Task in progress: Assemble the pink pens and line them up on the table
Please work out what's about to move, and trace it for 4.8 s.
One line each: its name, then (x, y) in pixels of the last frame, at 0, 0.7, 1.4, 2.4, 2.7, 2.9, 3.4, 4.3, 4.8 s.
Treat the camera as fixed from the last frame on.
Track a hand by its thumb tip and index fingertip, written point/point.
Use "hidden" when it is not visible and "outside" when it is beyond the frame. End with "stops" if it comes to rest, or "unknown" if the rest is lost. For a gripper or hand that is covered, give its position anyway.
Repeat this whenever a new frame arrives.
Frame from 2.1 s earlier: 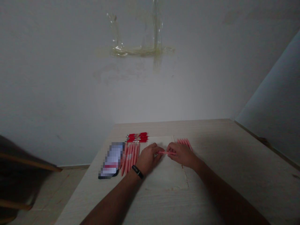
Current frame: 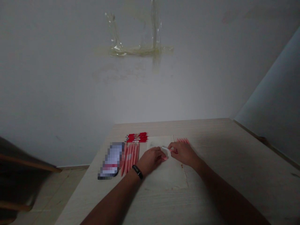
pink pen grip section: (172, 150) (172, 150) (170, 152) (170, 154) (169, 154) (168, 153) (170, 151) (178, 144) (175, 148)
thin white pen refill: (165, 148) (165, 148) (163, 151) (163, 155) (164, 154) (163, 154) (163, 153) (164, 149) (164, 151)
left hand: (164, 160)/(166, 160) (167, 162)/(167, 163) (159, 153)/(163, 150) (162, 156)/(163, 156) (162, 156)/(162, 157) (161, 156)/(162, 156) (159, 155)/(162, 154) (158, 153)/(160, 153) (157, 153)/(159, 151)
right hand: (173, 153)/(169, 151) (173, 153)/(169, 151) (172, 155)/(167, 153) (167, 156)/(166, 156) (167, 156)/(166, 155) (167, 155)/(165, 154) (169, 153)/(167, 153) (176, 144)/(172, 143) (171, 150)/(172, 151)

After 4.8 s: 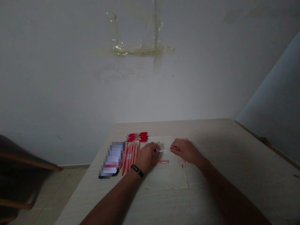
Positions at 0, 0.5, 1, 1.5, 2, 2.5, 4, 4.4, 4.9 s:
pink pen grip section: (175, 148) (178, 149) (177, 148) (175, 150) (169, 151) (167, 152) (162, 149) (162, 151) (163, 151)
thin white pen refill: (165, 151) (166, 152) (165, 156) stops
left hand: (158, 152)/(160, 151) (157, 154)/(159, 154) (158, 157)/(159, 157) (158, 158)/(160, 158) (159, 155)/(159, 154) (158, 155)/(159, 154) (157, 150)/(157, 144) (156, 152)/(157, 144) (160, 154)/(160, 151)
right hand: (172, 150)/(172, 151) (174, 150)/(175, 151) (175, 149)/(175, 151) (173, 152)/(173, 153) (167, 152)/(166, 154) (165, 154)/(165, 154) (167, 150)/(168, 150) stops

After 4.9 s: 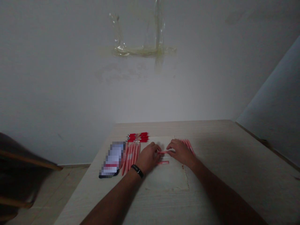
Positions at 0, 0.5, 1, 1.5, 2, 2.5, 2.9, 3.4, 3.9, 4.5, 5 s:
thin white pen refill: (164, 157) (164, 157) (164, 157) (167, 157) (167, 158) (168, 159) (168, 158) (167, 157) (170, 154) (169, 155) (168, 156)
left hand: (160, 154)/(161, 152) (166, 163)/(164, 162) (168, 163)/(164, 163) (163, 162)/(164, 161) (163, 162)/(165, 162) (164, 162)/(164, 161) (161, 164)/(164, 163) (163, 163)/(164, 163) (163, 162)/(162, 161) stops
right hand: (168, 152)/(168, 151) (170, 151)/(170, 151) (170, 150)/(171, 151) (171, 160)/(171, 160) (171, 163)/(170, 161) (171, 164)/(170, 161) (169, 163)/(170, 162) (170, 161)/(171, 160) (175, 154)/(175, 154) (174, 154)/(174, 154) (170, 159)/(169, 157)

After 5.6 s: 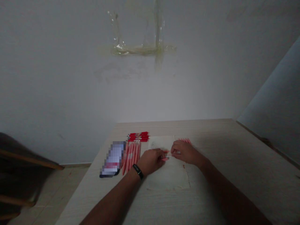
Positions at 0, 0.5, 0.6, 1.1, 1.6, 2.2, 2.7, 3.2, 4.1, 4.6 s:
pink pen barrel: (165, 159) (169, 164) (169, 165) (164, 165) stops
thin white pen refill: (169, 156) (169, 156) (168, 156) (168, 156) (165, 157) (162, 158) stops
left hand: (164, 161)/(163, 161) (169, 165)/(169, 165) (169, 166)/(169, 166) (164, 157)/(165, 157) (164, 158)/(165, 159) (158, 154)/(158, 154) (157, 155)/(157, 155) (156, 155)/(157, 155) (157, 152)/(159, 151) (155, 150)/(158, 148)
right hand: (173, 154)/(173, 155) (174, 153)/(174, 152) (174, 153)/(174, 153) (172, 154)/(172, 155) (168, 158)/(169, 158) (169, 155)/(170, 155) (169, 155)/(170, 156) (170, 155)/(170, 156) (173, 158)/(170, 153) (172, 155)/(169, 151)

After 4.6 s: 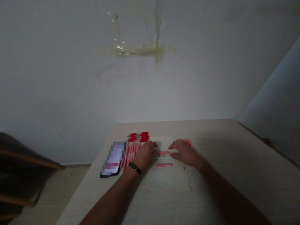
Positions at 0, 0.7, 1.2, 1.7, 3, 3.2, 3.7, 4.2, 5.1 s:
left hand: (155, 150)/(158, 148) (148, 140)/(147, 143) (149, 141)/(148, 143) (150, 142)/(150, 145) (155, 155)/(155, 155) (155, 155)/(155, 156) (155, 155)/(155, 156) (157, 155)/(157, 155) (160, 156)/(162, 156)
right hand: (172, 155)/(170, 151) (177, 145)/(175, 145) (177, 144)/(175, 146) (177, 145)/(176, 147) (175, 153)/(174, 153) (174, 153)/(174, 153) (175, 153)/(175, 154) (173, 153)/(173, 154) (170, 156)/(170, 156)

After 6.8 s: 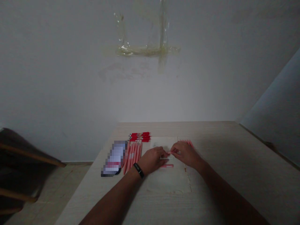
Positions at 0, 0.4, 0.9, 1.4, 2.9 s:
pink pen barrel: (166, 166) (168, 166) (165, 155) stops
left hand: (165, 161)/(167, 159) (167, 168)/(168, 165) (164, 157)/(165, 155) (163, 157)/(166, 156) (165, 159)/(166, 156)

